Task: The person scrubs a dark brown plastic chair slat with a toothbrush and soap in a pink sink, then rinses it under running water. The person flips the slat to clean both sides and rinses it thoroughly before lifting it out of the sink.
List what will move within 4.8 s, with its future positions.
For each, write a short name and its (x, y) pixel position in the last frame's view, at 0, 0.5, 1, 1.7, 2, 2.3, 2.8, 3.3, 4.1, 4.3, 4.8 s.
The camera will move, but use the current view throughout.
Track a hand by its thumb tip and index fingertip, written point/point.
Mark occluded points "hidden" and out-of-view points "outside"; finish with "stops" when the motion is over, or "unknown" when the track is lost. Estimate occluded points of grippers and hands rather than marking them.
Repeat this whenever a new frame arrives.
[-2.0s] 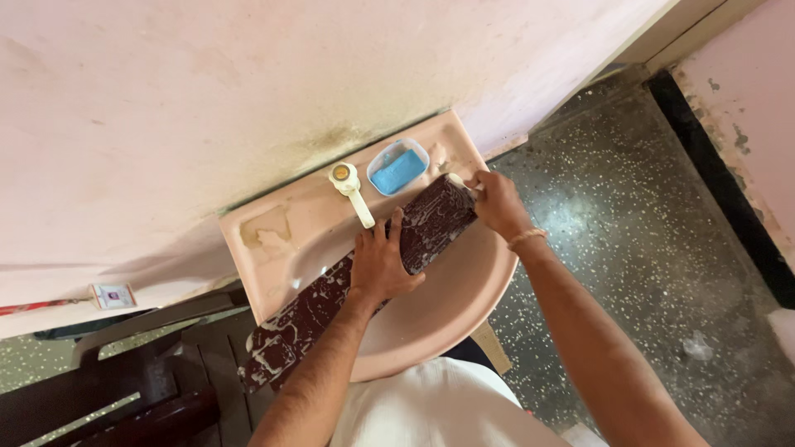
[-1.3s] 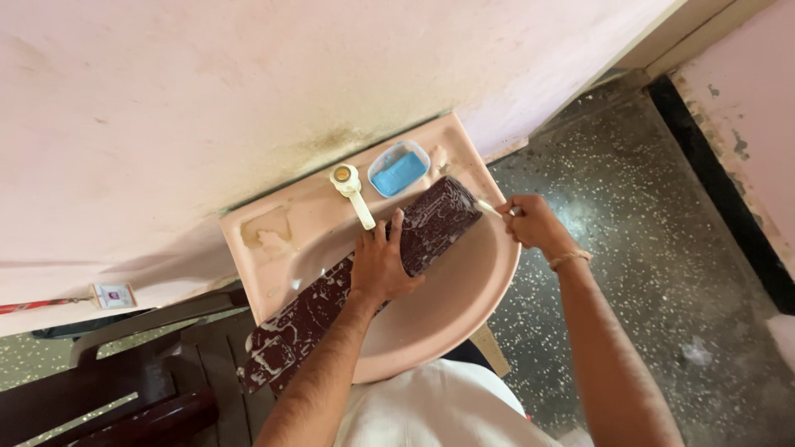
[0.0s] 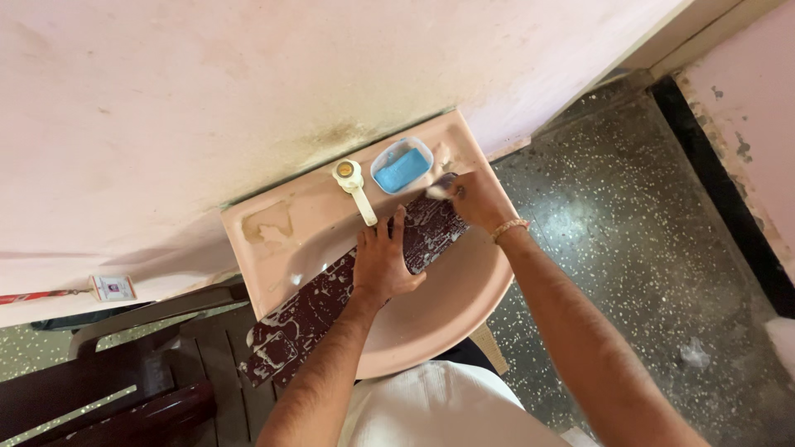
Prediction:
white toothbrush: (456, 196) (468, 194) (462, 193) (471, 190) (464, 193) (467, 198) (433, 221) (454, 207) (472, 201) (473, 200) (444, 214)
right hand: (460, 195)/(454, 192) (461, 200)/(455, 194) (466, 202)/(460, 193) (482, 192)/(478, 190) (473, 189)/(467, 190) (462, 194)/(459, 197) (439, 220)/(434, 221) (462, 215)/(455, 204) (470, 208)/(462, 202) (475, 204)/(465, 198) (455, 224)/(444, 215)

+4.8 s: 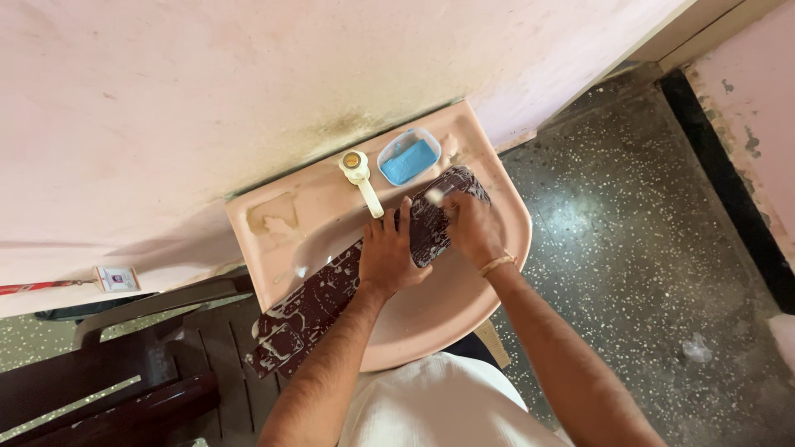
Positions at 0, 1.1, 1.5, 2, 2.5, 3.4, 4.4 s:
white toothbrush: (450, 207) (440, 214) (436, 214) (446, 198) (417, 232) (463, 183) (492, 184)
left hand: (426, 270)/(403, 198) (424, 269)/(397, 201) (437, 270)/(383, 204) (394, 283)/(350, 230) (396, 281)/(354, 226) (398, 281)/(356, 225) (399, 287)/(356, 230)
right hand: (460, 217)/(449, 208) (448, 217)/(439, 214) (443, 216)/(435, 218) (448, 213)/(442, 215) (448, 215)/(434, 210) (472, 184)/(464, 184) (480, 175)/(483, 177)

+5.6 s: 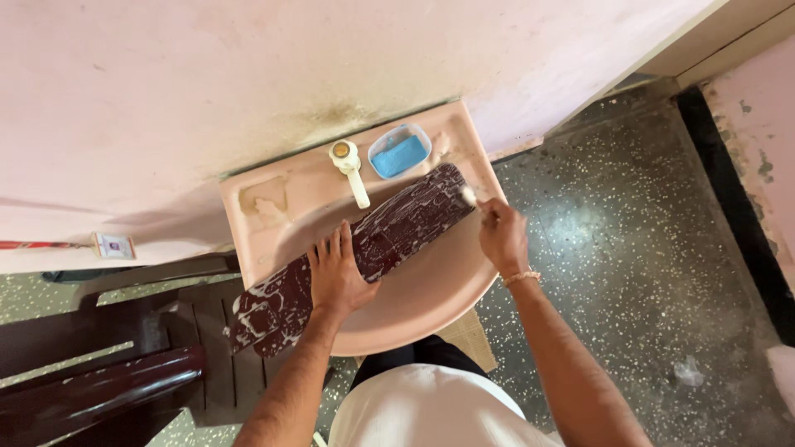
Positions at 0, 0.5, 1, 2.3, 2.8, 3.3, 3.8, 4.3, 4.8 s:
white toothbrush: (483, 210) (473, 220) (484, 221) (478, 217) (475, 179) (467, 176) (426, 196) (405, 210) (398, 212)
right hand: (484, 217)/(474, 209) (488, 223)/(478, 214) (487, 228)/(475, 224) (493, 216)/(479, 216) (485, 185)/(484, 184) (464, 179)/(461, 173) (427, 202)/(421, 191) (407, 221)/(400, 213) (395, 226)/(387, 221)

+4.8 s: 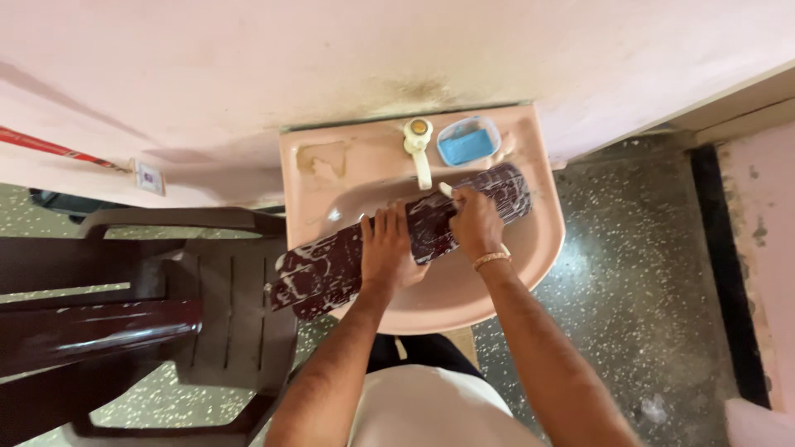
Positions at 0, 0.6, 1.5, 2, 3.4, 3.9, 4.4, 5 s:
white toothbrush: (457, 201) (490, 194) (520, 211) (490, 230) (489, 237) (458, 253) (443, 258) (412, 253)
left hand: (422, 261)/(394, 202) (425, 261)/(397, 201) (427, 263)/(400, 198) (425, 265)/(402, 199) (427, 262)/(403, 199) (428, 260)/(402, 199) (437, 259)/(400, 197) (402, 265)/(366, 209)
right hand: (451, 215)/(444, 208) (474, 209)/(472, 214) (525, 218)/(515, 212) (507, 228)/(506, 224) (502, 237)/(490, 232) (475, 261)/(465, 256) (449, 260)/(444, 257) (428, 250)/(420, 245)

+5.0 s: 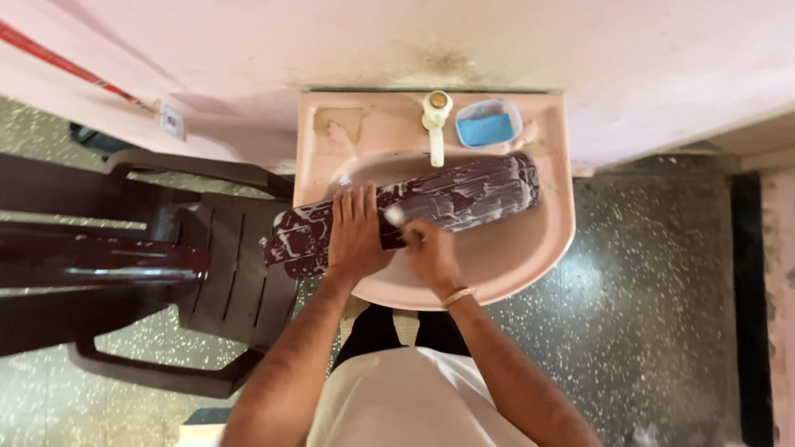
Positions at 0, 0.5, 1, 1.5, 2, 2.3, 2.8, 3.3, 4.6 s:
dark brown plastic slat: (404, 214) (426, 206) (427, 207) (432, 208) (436, 208) (434, 209) (436, 209) (431, 205) (508, 232)
white toothbrush: (407, 230) (432, 203) (395, 234) (374, 232) (400, 221) (408, 222) (383, 221) (335, 243) (378, 225)
left hand: (396, 240)/(367, 178) (413, 235)/(393, 177) (384, 201)/(381, 199) (390, 215)/(387, 198) (421, 199)/(425, 192) (424, 199)/(429, 185) (399, 195)/(400, 182) (342, 222)/(354, 224) (389, 225)/(386, 194)
right hand: (424, 228)/(417, 222) (441, 208)/(436, 200) (394, 224)/(393, 217) (453, 195)/(446, 184) (455, 197)/(463, 186) (460, 196)/(470, 186) (462, 194)/(470, 184) (422, 205)/(424, 186) (450, 181)/(461, 191)

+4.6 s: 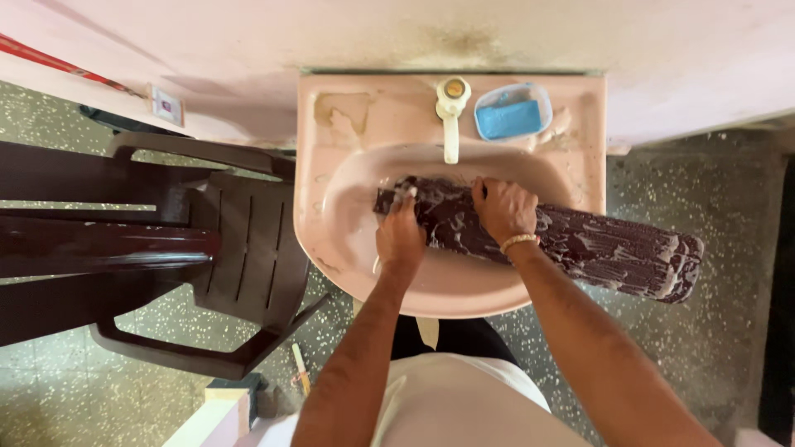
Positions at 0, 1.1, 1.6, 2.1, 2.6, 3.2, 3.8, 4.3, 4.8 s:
dark brown plastic slat: (539, 238) (540, 232) (541, 227) (540, 232) (530, 234) (543, 208) (551, 212) stops
white toothbrush: (396, 223) (394, 212) (374, 224) (388, 230) (362, 220) (390, 208) (463, 231) (423, 218) (398, 202)
left hand: (408, 223)/(406, 190) (402, 211)/(402, 191) (391, 227)/(390, 210) (390, 234)/(393, 223) (362, 223)/(357, 213) (399, 217)/(383, 193) (465, 247)/(460, 210) (424, 217)/(424, 225) (397, 202)/(392, 207)
right hand: (478, 179)/(490, 189) (475, 172)/(490, 190) (480, 171)/(497, 191) (464, 180)/(484, 175) (487, 237)/(458, 214) (487, 182)/(495, 167) (488, 176)/(497, 171) stops

